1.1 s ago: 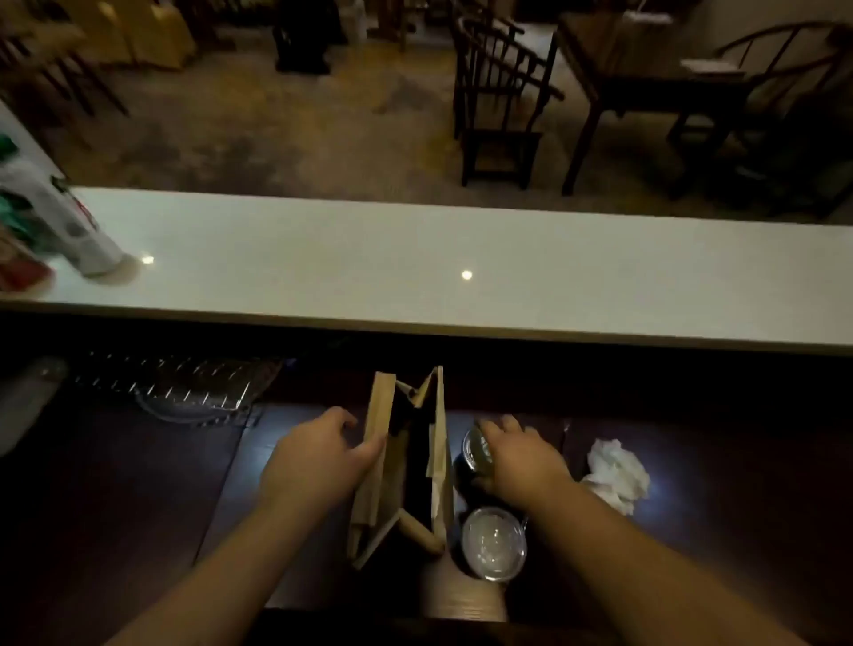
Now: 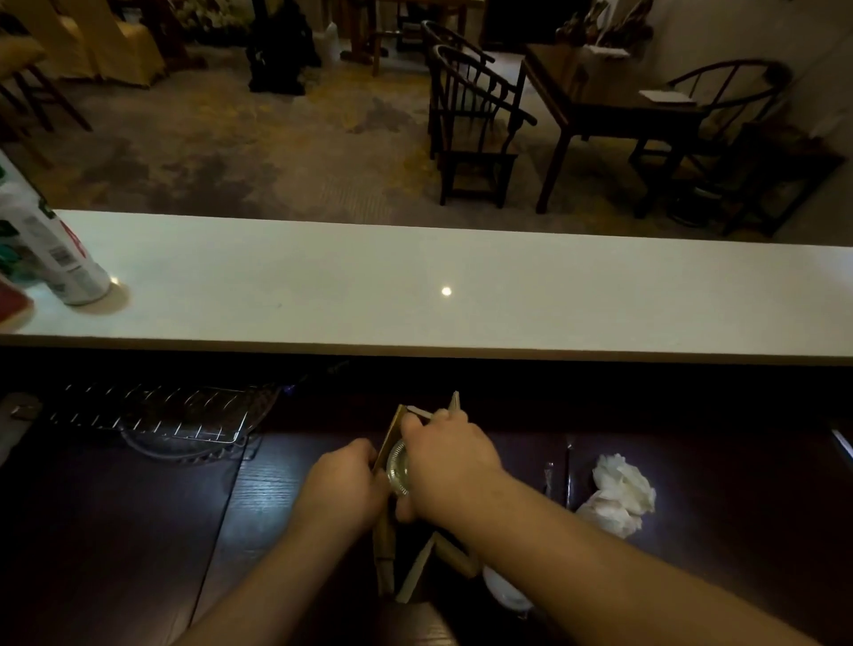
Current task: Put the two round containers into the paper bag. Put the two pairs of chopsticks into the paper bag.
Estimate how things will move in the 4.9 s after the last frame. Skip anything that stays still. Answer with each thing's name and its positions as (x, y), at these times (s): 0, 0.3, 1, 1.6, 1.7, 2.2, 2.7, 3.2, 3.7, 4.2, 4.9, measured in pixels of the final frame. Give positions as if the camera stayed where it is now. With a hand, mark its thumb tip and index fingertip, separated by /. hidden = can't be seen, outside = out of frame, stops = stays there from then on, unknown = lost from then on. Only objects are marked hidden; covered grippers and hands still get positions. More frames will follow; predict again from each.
brown paper bag: (418, 526) (418, 526) (422, 507) (426, 496) (424, 499) (426, 498) (427, 488) (422, 482) (426, 494) stops
round clear container with dark contents: (407, 468) (403, 460) (415, 463) (425, 465) stops
round container with whitish lid: (507, 589) (507, 589) (508, 577) (509, 568) (505, 572) (483, 496) (460, 514) (444, 526) (432, 534) stops
wrapped dark chopsticks: (560, 477) (560, 477) (560, 477) (560, 477) (560, 477) (560, 477) (560, 477) (560, 477) (554, 518) (548, 526) (547, 439)
left hand: (385, 461)/(371, 477) (377, 458)/(368, 473) (386, 464)/(377, 478) (385, 469)/(370, 483) (382, 470)/(369, 483) (393, 473)/(383, 481) (375, 467)/(369, 487) (386, 475)/(375, 494) (386, 471)/(383, 489) (390, 468)/(385, 487) (382, 467)/(369, 485)
right hand: (401, 510)/(413, 429) (407, 481)/(412, 416) (423, 458)/(420, 437) (513, 621)/(508, 519) (496, 630)/(496, 530) (488, 577)/(474, 444) (427, 537)/(415, 471) (411, 500)/(414, 492) (567, 544)/(563, 538) (557, 553)/(556, 551) (530, 445)/(545, 455)

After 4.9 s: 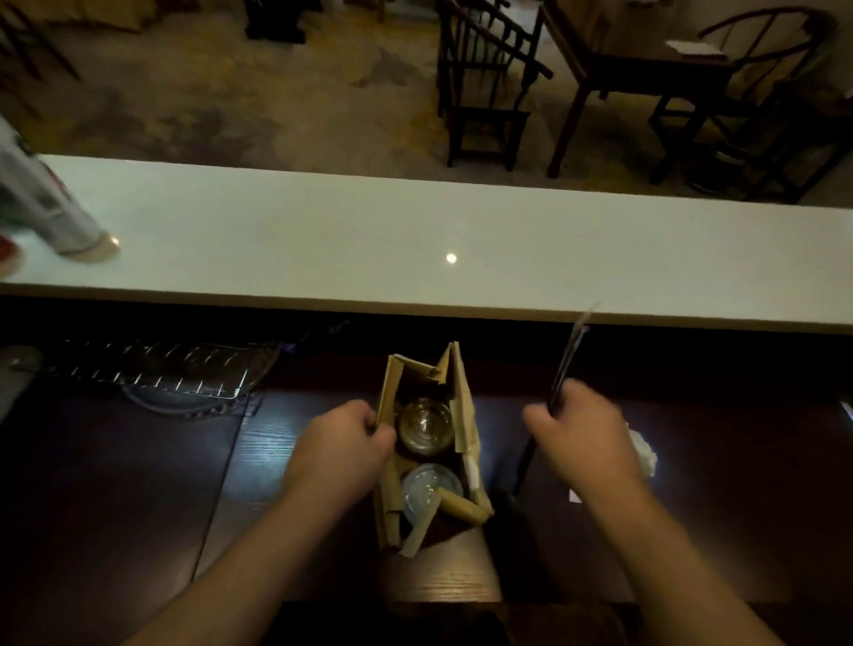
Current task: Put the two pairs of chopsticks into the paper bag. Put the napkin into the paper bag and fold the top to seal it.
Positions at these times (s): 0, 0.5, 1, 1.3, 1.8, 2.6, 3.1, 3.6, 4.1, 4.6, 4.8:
brown paper bag: (429, 453) (441, 442) (432, 450) (430, 450) (427, 459) (440, 456) (439, 455) (433, 455) (431, 465) (438, 456) (446, 446)
wrapped dark chopsticks: (554, 400) (427, 409) (430, 452) (430, 452) hidden hidden hidden hidden hidden hidden hidden
crumpled white napkin: (638, 457) (638, 457) (606, 482) (556, 458) (425, 457) (425, 457) hidden hidden hidden hidden hidden
left hand: (384, 423)/(370, 441) (385, 416)/(373, 436) (386, 428)/(380, 443) (384, 423)/(377, 438) (392, 486)/(377, 483) (406, 392)/(404, 387) (390, 436)/(385, 408) (380, 418)/(378, 419) (395, 436)/(372, 428) (373, 426)/(355, 433) (374, 409)/(354, 421)
right hand: (536, 405)/(551, 415) (430, 471)/(434, 440) (597, 454)/(623, 393) (565, 457)/(566, 451) (402, 408)/(398, 355) (474, 404)/(463, 367) (478, 394)/(458, 393) (462, 411)/(468, 419) (471, 438)/(484, 433) (500, 420)/(517, 429) (516, 406)/(529, 410)

